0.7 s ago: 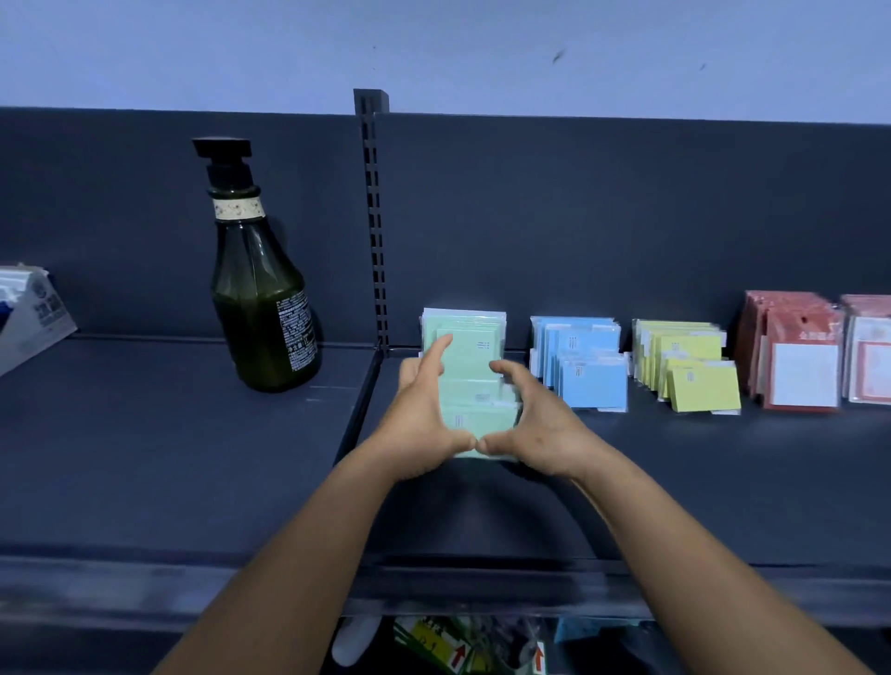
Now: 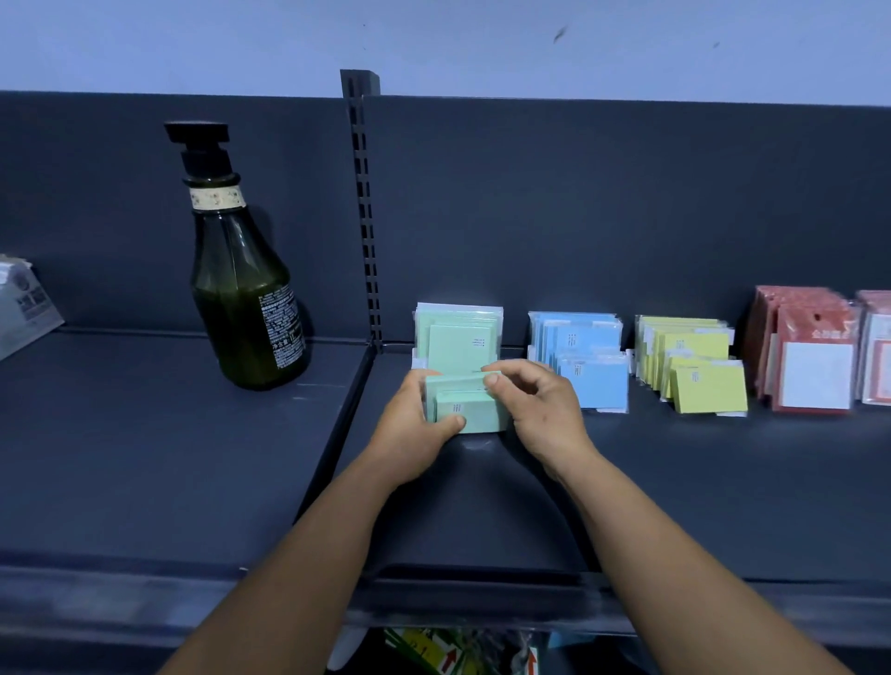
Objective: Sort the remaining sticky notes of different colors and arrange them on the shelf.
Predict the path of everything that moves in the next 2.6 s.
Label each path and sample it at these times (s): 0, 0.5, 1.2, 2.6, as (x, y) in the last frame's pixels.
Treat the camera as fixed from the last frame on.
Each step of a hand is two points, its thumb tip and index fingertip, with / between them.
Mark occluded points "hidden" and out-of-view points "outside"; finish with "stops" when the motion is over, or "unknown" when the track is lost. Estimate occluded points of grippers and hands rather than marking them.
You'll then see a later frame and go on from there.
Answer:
bunch of small green sticky note packs: (469, 412) (467, 407) (462, 385) (466, 376)
single green sticky note pack: (459, 385) (495, 325) hidden hidden
left hand: (458, 417)/(445, 380) (448, 413)/(448, 393) (446, 391)/(422, 359) (457, 380)/(447, 322)
right hand: (486, 375)/(482, 371) (542, 315)/(524, 320) (485, 384)/(484, 367) (483, 388)/(473, 322)

